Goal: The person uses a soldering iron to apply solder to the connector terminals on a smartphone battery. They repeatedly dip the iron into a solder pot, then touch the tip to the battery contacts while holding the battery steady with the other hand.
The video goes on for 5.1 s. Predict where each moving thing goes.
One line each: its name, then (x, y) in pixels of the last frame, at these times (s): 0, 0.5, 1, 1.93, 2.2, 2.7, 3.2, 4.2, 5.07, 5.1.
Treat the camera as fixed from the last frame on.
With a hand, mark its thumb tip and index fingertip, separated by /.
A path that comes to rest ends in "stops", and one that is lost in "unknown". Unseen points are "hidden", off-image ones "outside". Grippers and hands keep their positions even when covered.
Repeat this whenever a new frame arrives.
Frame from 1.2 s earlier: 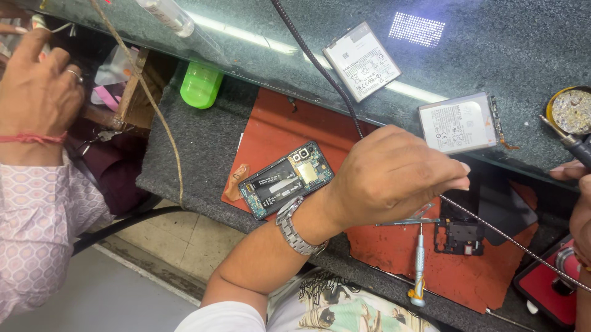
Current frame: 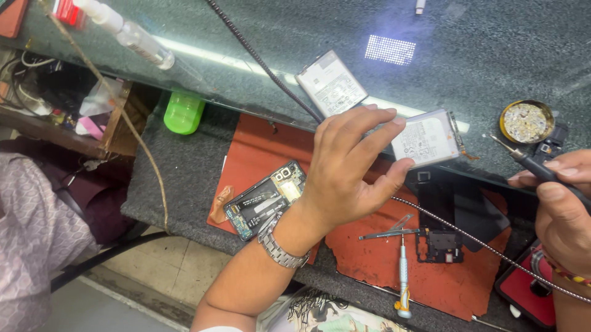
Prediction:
black soldering iron: (540, 172) (541, 170) (542, 159) (540, 169) (540, 175) (539, 178) (554, 195) (555, 205) stops
left hand: (406, 163)/(398, 124) (416, 169)/(407, 123) (417, 172)/(408, 124) (421, 178)/(412, 120) (415, 177)/(420, 130) (370, 166)/(408, 147) (404, 181)/(422, 149) (425, 191)/(442, 156) (436, 209)/(452, 170) (436, 209)/(452, 170)
right hand: (549, 186)/(558, 185) (547, 184)/(555, 181) (549, 172)/(546, 173) (548, 186)/(556, 183) (543, 186)/(554, 185) (540, 186)/(552, 183) (536, 194)/(556, 186) (531, 198)/(546, 192) (522, 181)/(543, 182) (521, 182)/(543, 181)

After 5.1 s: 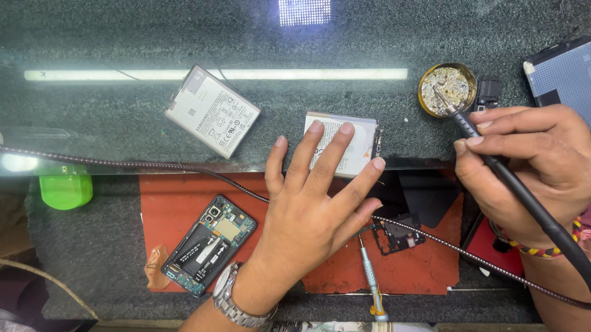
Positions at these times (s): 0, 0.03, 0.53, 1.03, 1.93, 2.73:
black soldering iron: (499, 168) (498, 168) (491, 166) (484, 179) (468, 180) (470, 180)
left hand: (377, 207)/(380, 164) (377, 207)/(380, 164) (374, 204)/(380, 166) (371, 204)/(379, 164) (359, 197)/(378, 166) (383, 212)/(380, 168)
right hand: (458, 149)/(479, 148) (457, 149)/(478, 147) (454, 156)/(471, 150) (451, 178)/(479, 170) (443, 188)/(463, 175) (446, 188)/(464, 178)

